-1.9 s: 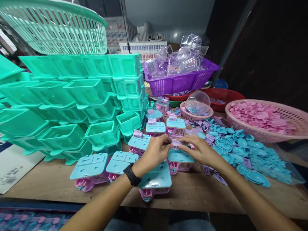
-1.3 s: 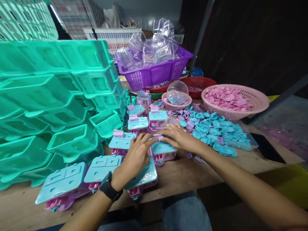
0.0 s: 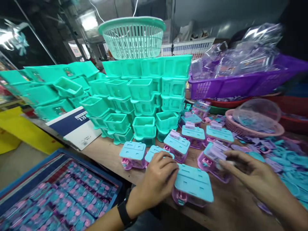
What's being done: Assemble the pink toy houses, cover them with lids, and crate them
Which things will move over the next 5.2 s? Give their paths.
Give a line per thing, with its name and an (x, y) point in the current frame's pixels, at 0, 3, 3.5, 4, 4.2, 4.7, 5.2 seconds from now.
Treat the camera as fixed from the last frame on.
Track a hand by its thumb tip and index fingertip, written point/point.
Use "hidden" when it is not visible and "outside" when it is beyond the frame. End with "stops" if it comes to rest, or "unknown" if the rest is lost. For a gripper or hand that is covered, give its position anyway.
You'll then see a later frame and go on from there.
small purple clip: hidden hidden hidden (142, 149) (133, 144) (130, 141) (129, 142)
small purple clip: hidden hidden hidden (124, 168) (116, 166) hidden hidden

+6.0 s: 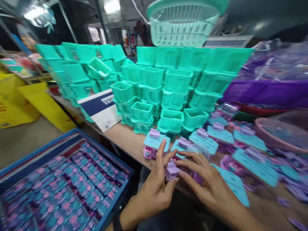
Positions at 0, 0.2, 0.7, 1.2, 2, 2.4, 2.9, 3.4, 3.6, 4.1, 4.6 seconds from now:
pink toy house with blue lid: (230, 187) (230, 187) (232, 191) (229, 190) (262, 184) (273, 189) (266, 185) (244, 180) (238, 177) (238, 178) (243, 180)
small purple clip: (172, 170) (202, 198) (221, 167) (221, 170) (240, 164) stops
round blue plastic disc: hidden hidden hidden hidden hidden outside (273, 203) (240, 176) (235, 172) (236, 172) (238, 175)
left hand: (176, 179)/(164, 141) (205, 212)/(196, 163) (203, 184)/(226, 170) (200, 180)/(224, 172) (242, 187)/(257, 170) (246, 187)/(262, 171) outside/(278, 191) (229, 193)/(238, 173) (223, 188)/(238, 172) (227, 199)/(236, 175) (182, 163)/(173, 146)
right hand: (179, 171)/(172, 164) (213, 202)/(205, 193) (230, 172)/(220, 166) (230, 173)/(221, 164) outside outside outside/(291, 207) (272, 191)/(249, 183) (262, 187)/(246, 185) (254, 187)/(237, 176) (200, 168)/(189, 163)

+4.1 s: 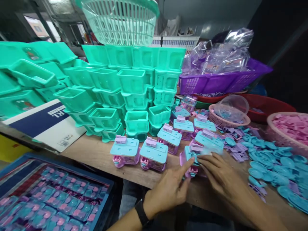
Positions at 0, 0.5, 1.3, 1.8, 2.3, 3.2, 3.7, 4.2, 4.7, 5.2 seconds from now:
round blue plastic disc: hidden (149, 160) (148, 154) (147, 150) stops
round blue plastic disc: hidden hidden hidden hidden (149, 157) (120, 148) (117, 149) stops
left hand: (188, 184)/(192, 161) (144, 165)/(137, 150) (130, 165)/(146, 151) (151, 170)/(167, 167) (109, 171)/(120, 163) (101, 158)/(113, 148) (107, 160)/(113, 150) (134, 157)/(144, 148) (147, 155)/(161, 151) (195, 133)/(191, 125)
right hand: (203, 166)/(193, 161) (160, 165)/(151, 162) (149, 162)/(143, 154) (258, 176)/(252, 178) (147, 167)/(143, 165) (119, 154)/(119, 157) (129, 161)/(125, 153) (233, 140)/(230, 141) (229, 133)/(229, 135) (193, 126)/(195, 128)

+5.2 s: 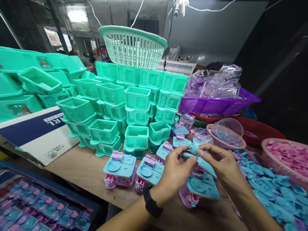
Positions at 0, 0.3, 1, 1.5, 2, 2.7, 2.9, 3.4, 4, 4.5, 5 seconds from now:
round blue plastic disc: (194, 149) (185, 158) (173, 163) (166, 153) (166, 153) (167, 154) (166, 153) hidden hidden hidden hidden
round blue plastic disc: hidden hidden hidden (152, 155) (145, 154) (144, 157) (151, 158) (181, 164) (182, 143) (180, 141) hidden
left hand: (198, 157)/(193, 146) (181, 167)/(185, 152) (171, 178)/(178, 177) (149, 160)/(154, 161) (141, 160)/(145, 161) (140, 163)/(144, 162) (146, 162)/(151, 161) (178, 168)/(184, 158) (172, 147)/(177, 144) (174, 144)/(175, 145) (173, 143)/(175, 147)
right hand: (197, 150)/(198, 150) (183, 159)/(184, 160) (171, 162)/(172, 164) (168, 155)/(162, 156) (167, 155)/(163, 155) (168, 156)/(162, 156) (167, 157)/(161, 157) (184, 169)/(179, 158) (185, 146)/(182, 146) (185, 144)/(179, 146) (182, 146)/(176, 145)

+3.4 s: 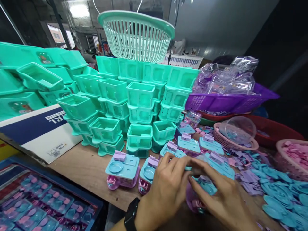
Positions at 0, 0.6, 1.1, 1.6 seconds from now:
round blue plastic disc: (188, 167) (188, 143) (186, 141) hidden
left hand: (186, 173)/(193, 163) (177, 148)/(183, 145) (179, 145)/(180, 146) (179, 144)/(180, 147)
right hand: (193, 175)/(187, 162) (191, 147)/(188, 147) (191, 145)/(185, 146) (188, 147)/(182, 146)

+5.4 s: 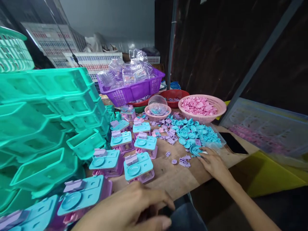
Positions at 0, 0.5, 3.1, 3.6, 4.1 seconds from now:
round blue plastic disc: (197, 152) (153, 144) (143, 143) stops
right hand: (197, 155)/(195, 156) (151, 157)/(143, 155) (141, 148)/(135, 146) (139, 129)/(138, 132) (139, 130)/(137, 133)

